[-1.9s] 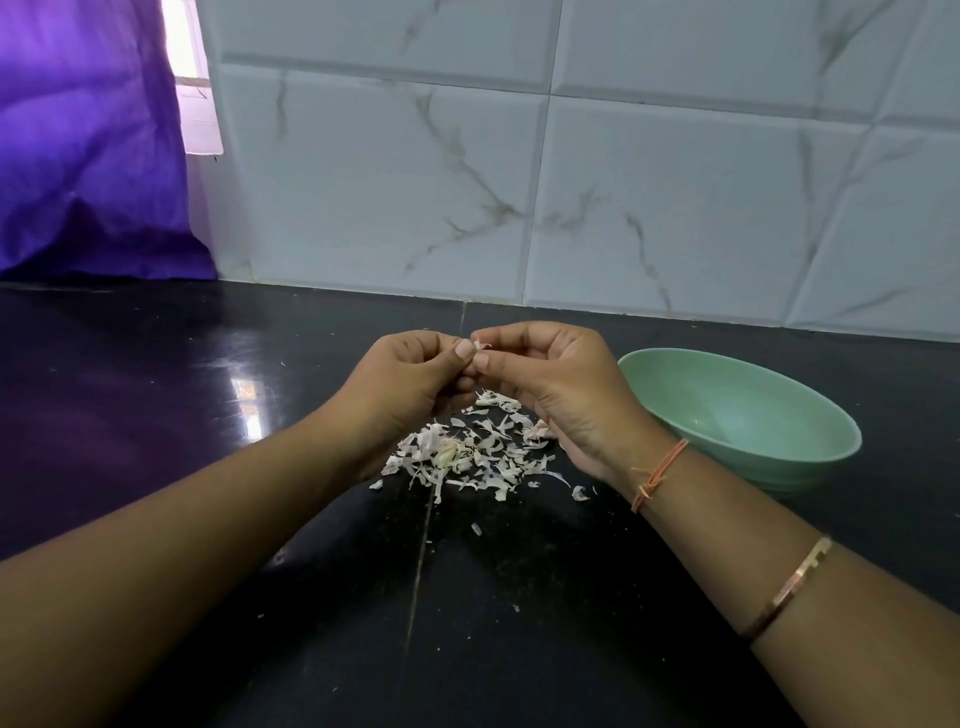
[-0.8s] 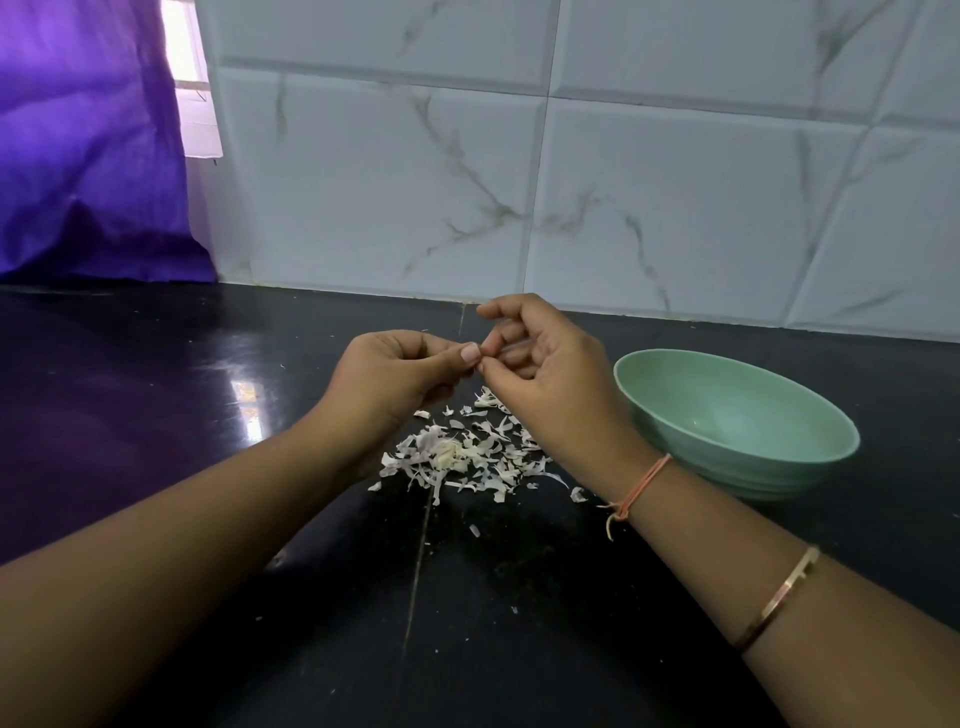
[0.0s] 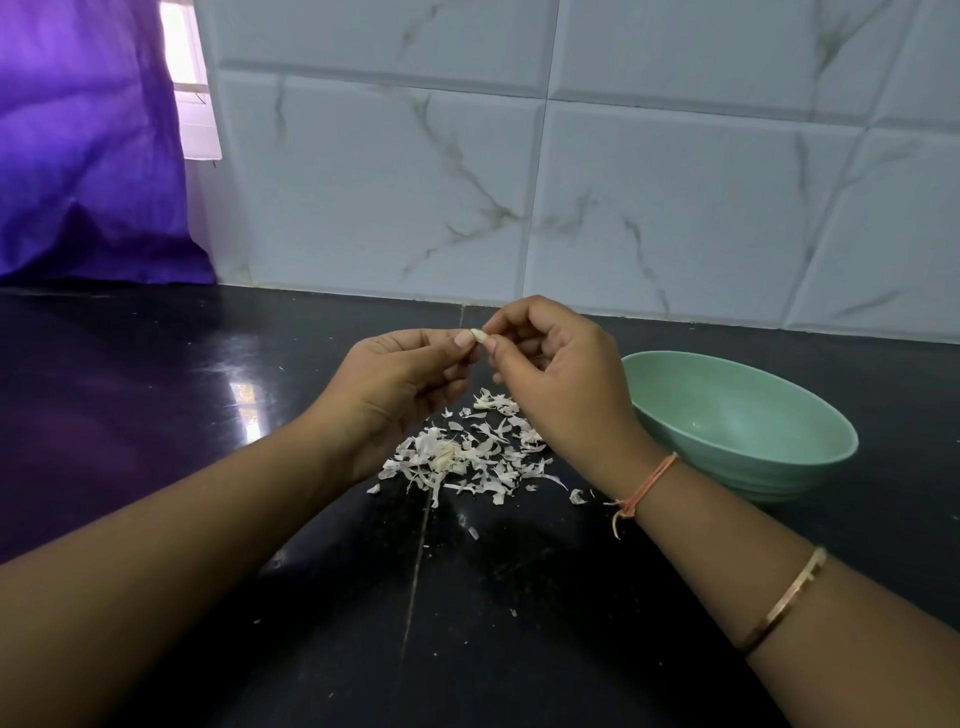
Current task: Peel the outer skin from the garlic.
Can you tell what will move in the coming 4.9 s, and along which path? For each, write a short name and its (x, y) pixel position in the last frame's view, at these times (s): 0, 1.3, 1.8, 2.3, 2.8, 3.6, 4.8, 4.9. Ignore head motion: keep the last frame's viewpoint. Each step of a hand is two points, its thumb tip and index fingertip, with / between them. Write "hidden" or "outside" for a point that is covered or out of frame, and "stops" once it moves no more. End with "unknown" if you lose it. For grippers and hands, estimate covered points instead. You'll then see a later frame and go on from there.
left hand: (471, 338)/(482, 341) (472, 330)/(474, 360) (443, 320)/(471, 348) (456, 335)/(473, 353) (501, 364)/(482, 345) (487, 361)/(475, 348) (464, 328)/(457, 335) (460, 327)/(459, 324)
right hand: (486, 337)/(484, 338) (487, 351)/(500, 365) (483, 348)/(487, 352) (476, 354)/(480, 359) (483, 347)/(478, 344) (483, 350)/(475, 346) (497, 327)/(488, 330) (496, 330)/(490, 330)

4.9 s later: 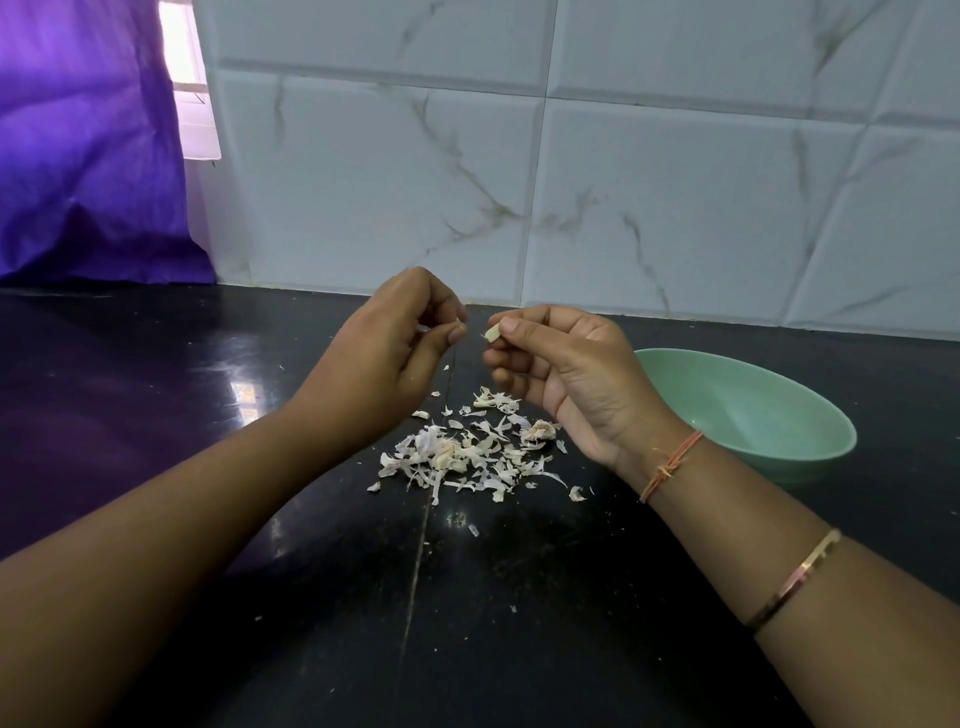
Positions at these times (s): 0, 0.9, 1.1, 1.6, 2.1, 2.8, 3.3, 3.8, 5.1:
small garlic clove: (494, 333) (484, 341) (483, 345) (472, 354) (486, 349) hidden hidden hidden hidden
left hand: (459, 325)/(458, 323) (422, 354)/(467, 350) (457, 337)/(463, 347) (478, 354)/(471, 357) (458, 348)/(455, 378) (478, 367)/(474, 372) (470, 367)/(460, 373) (448, 354)/(451, 348) (478, 362)/(474, 364)
right hand: (495, 328)/(489, 328) (489, 346)/(491, 338) (483, 360)/(488, 342) (468, 362)/(475, 350) (490, 343)/(472, 334) (643, 349)/(650, 351) (527, 336)/(508, 333) (503, 407)/(463, 391) (494, 325)/(478, 343)

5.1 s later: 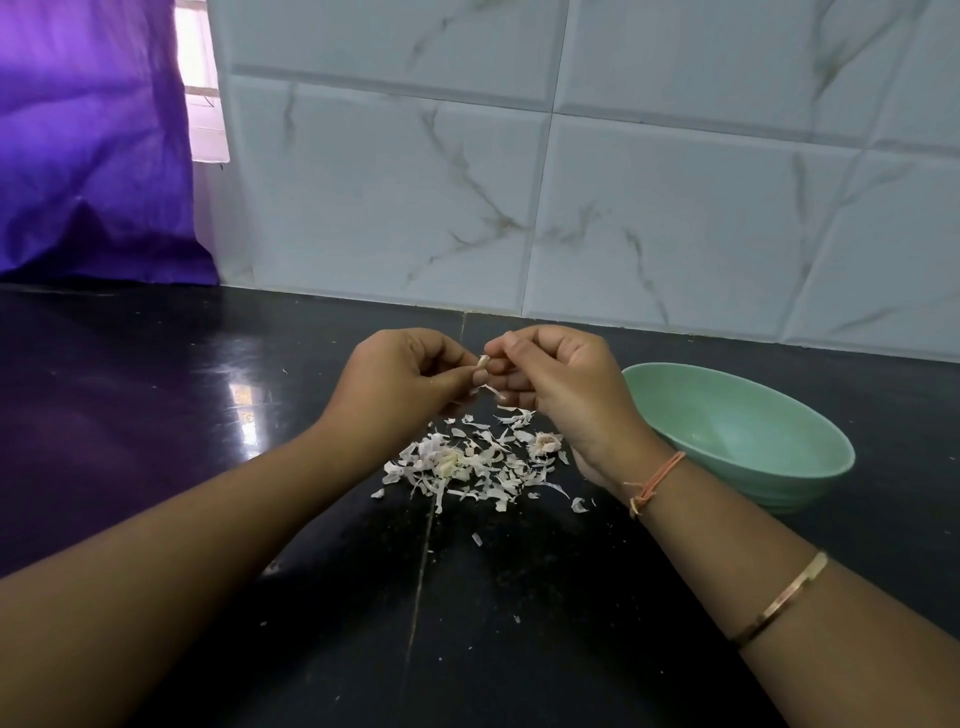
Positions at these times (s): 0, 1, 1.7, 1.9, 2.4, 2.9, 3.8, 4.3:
small garlic clove: (483, 362) (485, 359) (499, 378) (501, 375) (487, 357) (480, 371) (492, 355) (488, 356)
left hand: (484, 372)/(481, 374) (485, 370)/(476, 380) (479, 385)/(466, 391) (481, 379)/(474, 386) (481, 360)/(464, 368) (475, 376)/(463, 389) (468, 347)/(474, 393) (486, 361)/(484, 362)
right hand: (501, 336)/(485, 353) (486, 334)/(485, 366) (488, 367)/(501, 382) (490, 364)/(503, 379) (502, 315)/(499, 367) (492, 363)/(489, 369) (492, 355)/(494, 352) (488, 359)/(492, 356)

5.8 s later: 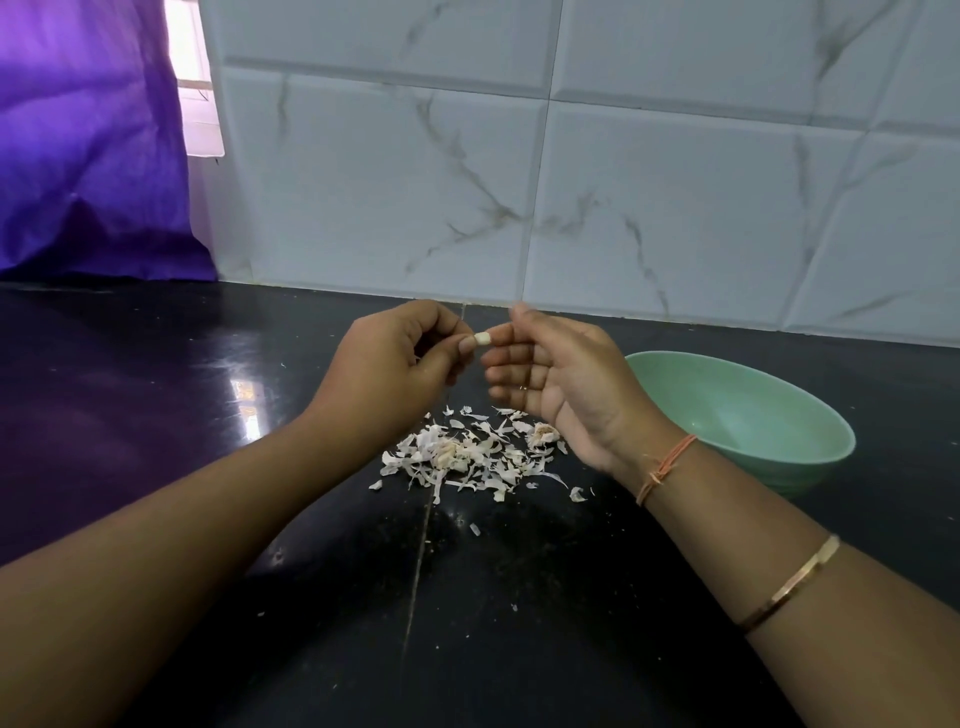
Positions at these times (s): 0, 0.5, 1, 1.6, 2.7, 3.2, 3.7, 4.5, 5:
left hand: (468, 337)/(473, 349) (474, 346)/(477, 355) (473, 357)/(466, 372) (473, 352)/(463, 366) (451, 387)/(475, 366) (448, 361)/(454, 359) (452, 354)/(456, 357) (460, 372)/(464, 363) (469, 374)/(478, 368)
right hand: (506, 308)/(484, 342) (479, 347)/(479, 353) (475, 353)/(480, 359) (474, 353)/(468, 345) (665, 358)/(664, 364) (470, 383)/(451, 385) (468, 418)/(453, 404) (485, 358)/(480, 382) (494, 357)/(488, 375)

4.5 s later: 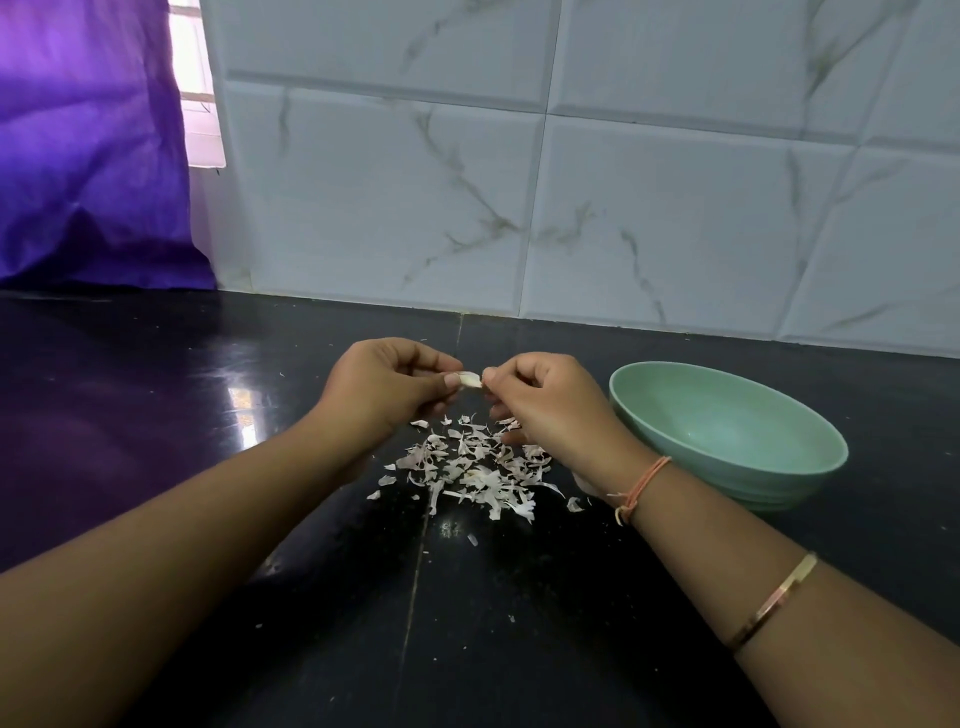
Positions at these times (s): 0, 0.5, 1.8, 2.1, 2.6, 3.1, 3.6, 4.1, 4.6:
slender garlic clove: (470, 380) (479, 375) (484, 373) (475, 366) (470, 362) (477, 369) (481, 371) (487, 368) (468, 371)
left hand: (458, 382)/(462, 374) (467, 384)/(476, 379) (472, 381)/(485, 377) (463, 373)/(478, 372) (464, 362)/(473, 372) (468, 366)/(476, 375) (469, 363)/(473, 384) (472, 355)/(479, 374) (465, 364)/(475, 375)
right hand: (483, 368)/(478, 393) (492, 368)/(486, 385) (492, 364)/(478, 378) (490, 349)/(473, 372) (475, 384)/(482, 371) (482, 363)/(480, 373) (490, 351)/(488, 378) (493, 332)/(497, 383) (472, 356)/(483, 379)

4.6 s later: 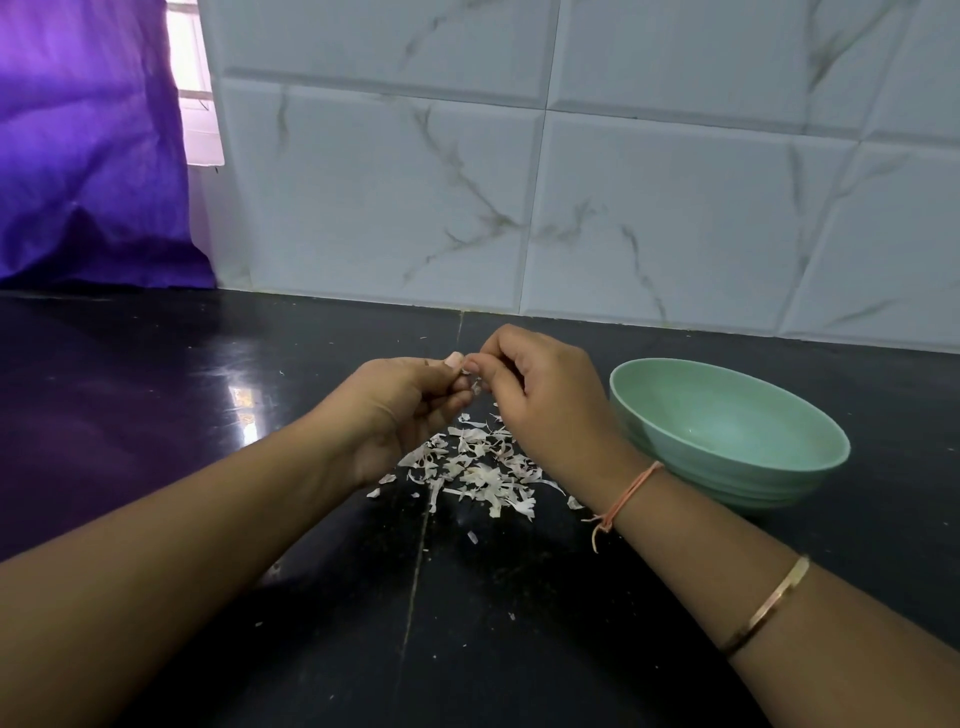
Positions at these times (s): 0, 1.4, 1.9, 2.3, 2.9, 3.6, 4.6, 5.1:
slender garlic clove: (468, 368) (464, 370) (469, 376) (469, 377) (470, 377) (562, 303) hidden hidden
left hand: (464, 361)/(475, 372) (441, 345)/(451, 363) (453, 327)/(465, 348) (453, 357)/(457, 352) (443, 347)/(457, 354) (457, 345)/(457, 363) (457, 363)/(461, 357) (448, 359)/(451, 352)
right hand: (471, 352)/(483, 376) (468, 372)/(467, 360) (471, 380)/(453, 354) (467, 383)/(458, 356) (469, 380)/(455, 349) (566, 300)/(550, 291) (620, 295)/(615, 316) (466, 451)/(464, 454)

